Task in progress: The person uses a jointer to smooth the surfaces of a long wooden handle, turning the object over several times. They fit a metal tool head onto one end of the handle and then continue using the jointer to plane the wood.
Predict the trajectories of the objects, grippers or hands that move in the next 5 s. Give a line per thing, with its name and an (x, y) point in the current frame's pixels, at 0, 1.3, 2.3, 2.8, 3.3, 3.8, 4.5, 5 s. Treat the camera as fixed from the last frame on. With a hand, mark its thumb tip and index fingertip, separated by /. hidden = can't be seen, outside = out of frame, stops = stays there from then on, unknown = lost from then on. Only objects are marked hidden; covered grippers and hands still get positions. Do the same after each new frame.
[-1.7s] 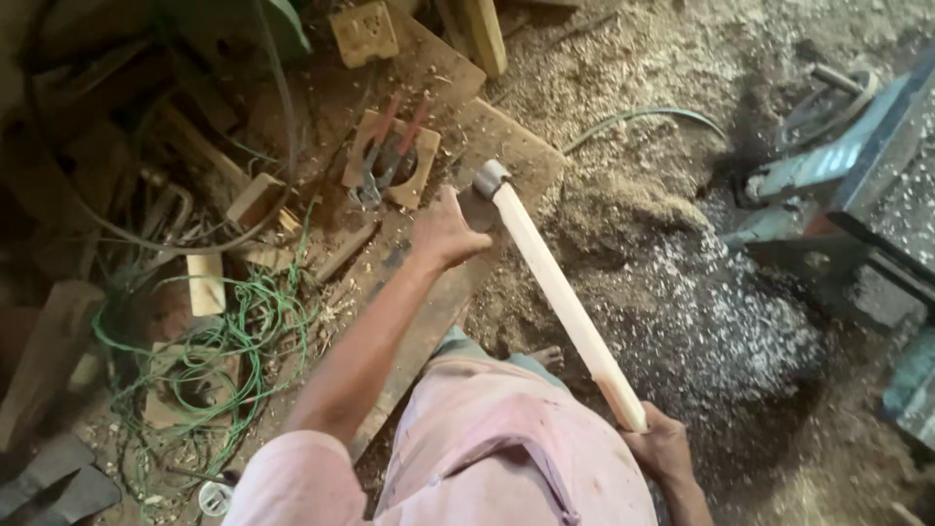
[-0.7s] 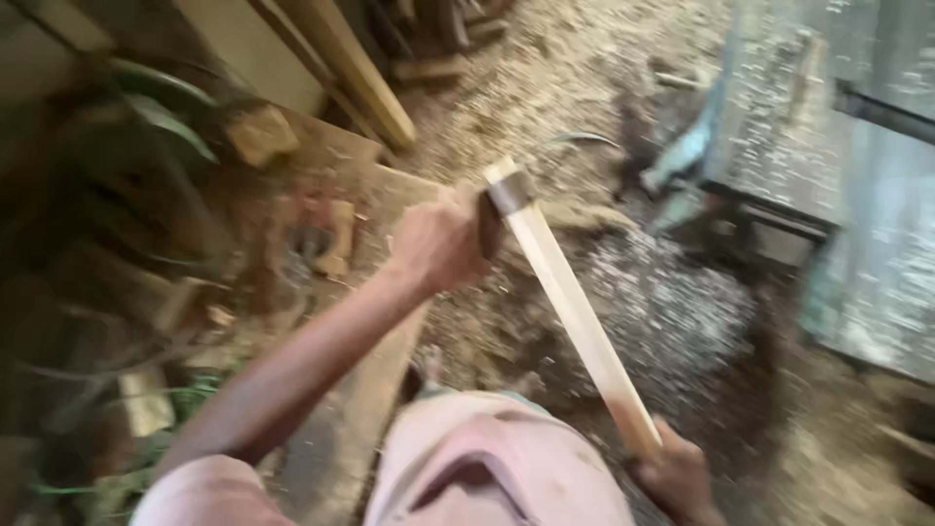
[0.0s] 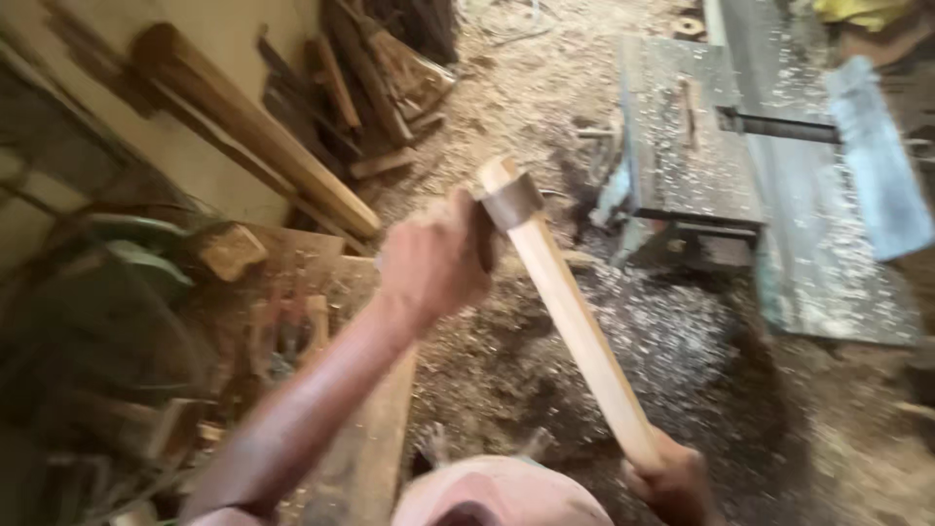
long pale wooden handle: (580, 329) (566, 386) (791, 406) (782, 321) (774, 291) (779, 272) (775, 243) (776, 206)
metal tool head with ring socket: (494, 216) (465, 260) (422, 336) hidden hidden hidden hidden hidden
left hand: (481, 240)/(466, 221) (475, 290)/(454, 272) (737, 401)/(706, 399) (806, 333)/(790, 336) (822, 318)/(791, 328) (814, 325)/(783, 338) (797, 308)/(776, 318) (794, 273)/(778, 288)
right hand: (635, 457)/(645, 432) outside/(666, 497) (784, 468)/(801, 419) (833, 496)/(782, 491) (793, 445)/(787, 436) (789, 423)/(819, 403) (784, 395)/(822, 362) (785, 356)/(813, 319)

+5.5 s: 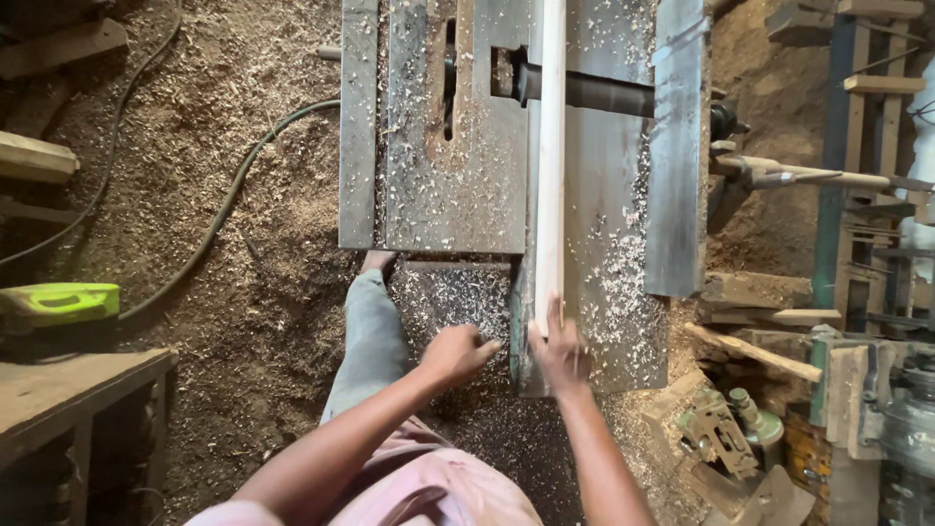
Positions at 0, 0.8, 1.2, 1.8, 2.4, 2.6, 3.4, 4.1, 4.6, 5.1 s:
long pale wooden handle: (551, 161) (564, 11) (510, 193) (551, 322) (547, 285) (546, 271) (548, 227) (548, 174) (552, 113) (560, 25)
left hand: (501, 342)/(476, 359) (427, 306)/(415, 312) (513, 293)/(498, 294) (563, 400)/(554, 388) (559, 395)/(533, 394) (554, 387)/(532, 386) (545, 341)/(534, 350) (551, 274)/(535, 287) (458, 331)/(445, 331) (409, 323)/(398, 331)
right hand: (532, 325)/(559, 290) (549, 110)/(570, 81) (546, 381)/(516, 383) (547, 506)/(525, 498) (527, 459)/(557, 453) (528, 450)/(557, 435) (523, 413)/(560, 391) (534, 351)/(558, 321) (542, 248)/(564, 216) (562, 105)/(567, 88)

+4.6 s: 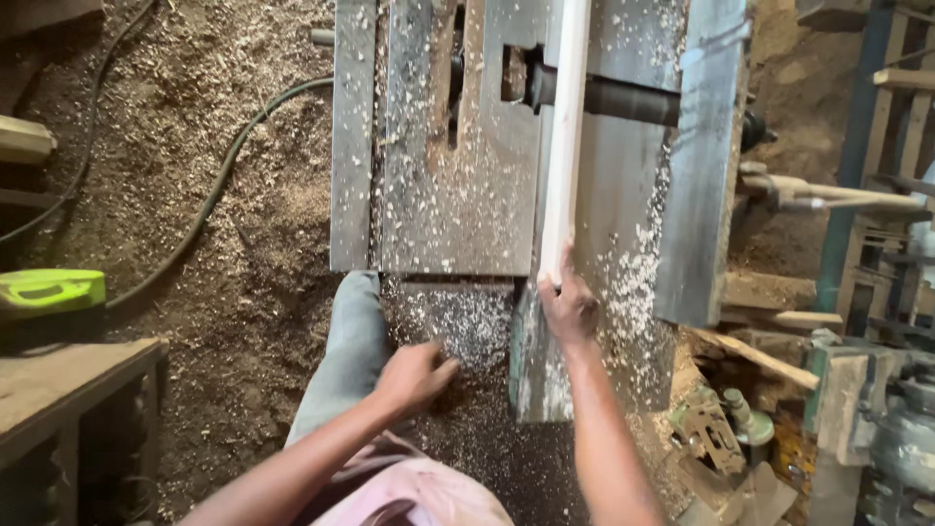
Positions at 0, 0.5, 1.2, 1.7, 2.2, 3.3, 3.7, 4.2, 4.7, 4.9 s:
long pale wooden handle: (564, 129) (578, 36) (525, 350) (545, 311) (545, 306) (542, 254) (553, 208) (567, 153) (585, 49) outside
left hand: (456, 360)/(442, 358) (405, 351)/(393, 357) (542, 437)/(525, 409) (554, 417)/(524, 413) (553, 405)/(524, 408) (548, 353)/(521, 360) (556, 319)/(521, 338) (464, 373)/(434, 380) (385, 350)/(364, 356) (393, 335)/(373, 339)
right hand: (547, 273)/(571, 240) (576, 127)/(582, 105) (552, 512)/(525, 501) (520, 482)/(547, 462) (522, 486)/(533, 471) (509, 434)/(551, 409) (519, 405)/(558, 381) (528, 327)/(568, 299) (552, 176)/(595, 144) (559, 117)/(597, 89)

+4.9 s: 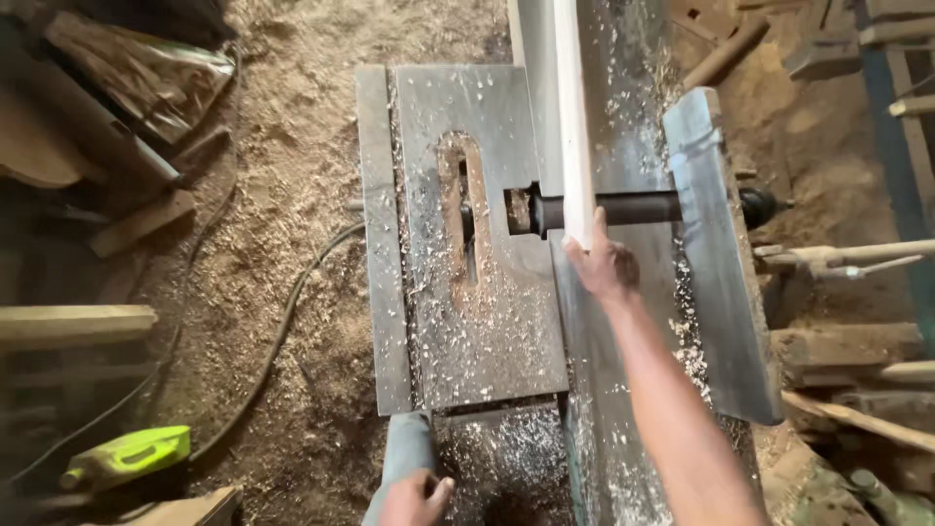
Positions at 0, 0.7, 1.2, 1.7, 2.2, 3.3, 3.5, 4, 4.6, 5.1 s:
long pale wooden handle: (573, 110) (570, 466) (599, 450) (586, 397) (583, 363) (563, 163) (563, 123) (469, 317) outside outside
left hand: (449, 474)/(430, 479) outside/(593, 525) outside (612, 511)/(589, 521) (608, 468)/(586, 480) (457, 456)/(447, 469) (446, 454)/(435, 469) (482, 356)/(490, 362) outside outside
right hand: (570, 244)/(600, 211) outside outside outside outside/(623, 521) (563, 306)/(588, 268) (558, 244)/(585, 206) (495, 480)/(464, 489) outside outside

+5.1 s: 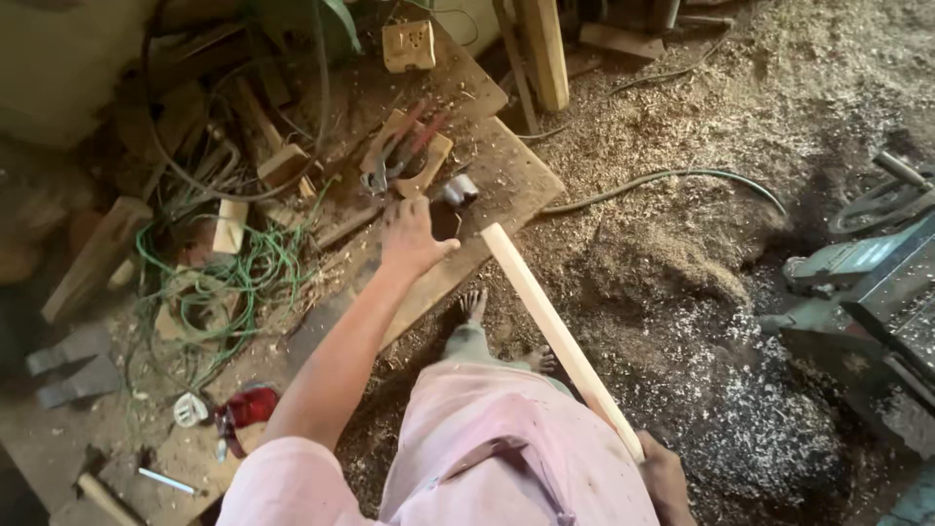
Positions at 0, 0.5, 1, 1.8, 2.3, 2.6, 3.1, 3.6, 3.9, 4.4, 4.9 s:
long pale wooden handle: (567, 351) (561, 325) (571, 352) (685, 319) (733, 328) (761, 332) (741, 344) (729, 339) (727, 323) (679, 357) (673, 373)
metal tool head with ring socket: (450, 205) (455, 212) (473, 221) (754, 176) (862, 308) (905, 299) (850, 309) (841, 323) (827, 293) (749, 272) (758, 293)
left hand: (455, 240)/(422, 201) (490, 243)/(429, 206) (474, 271)/(453, 223) (679, 207)/(704, 159) (778, 304)/(832, 237) (770, 287)/(809, 232) (751, 287)/(783, 253) (741, 300)/(793, 255) (718, 266)/(757, 230) (679, 272)/(698, 233) (672, 327)/(711, 254)
right hand: (616, 453)/(625, 449) (596, 425)/(611, 416) (610, 449)/(627, 448) (614, 477)/(618, 462) (614, 454)/(630, 445) (609, 450)/(628, 444) (594, 457)/(608, 455) (592, 469)/(604, 453) (604, 445)/(622, 434) (605, 461)/(612, 453) (596, 491)/(600, 473)

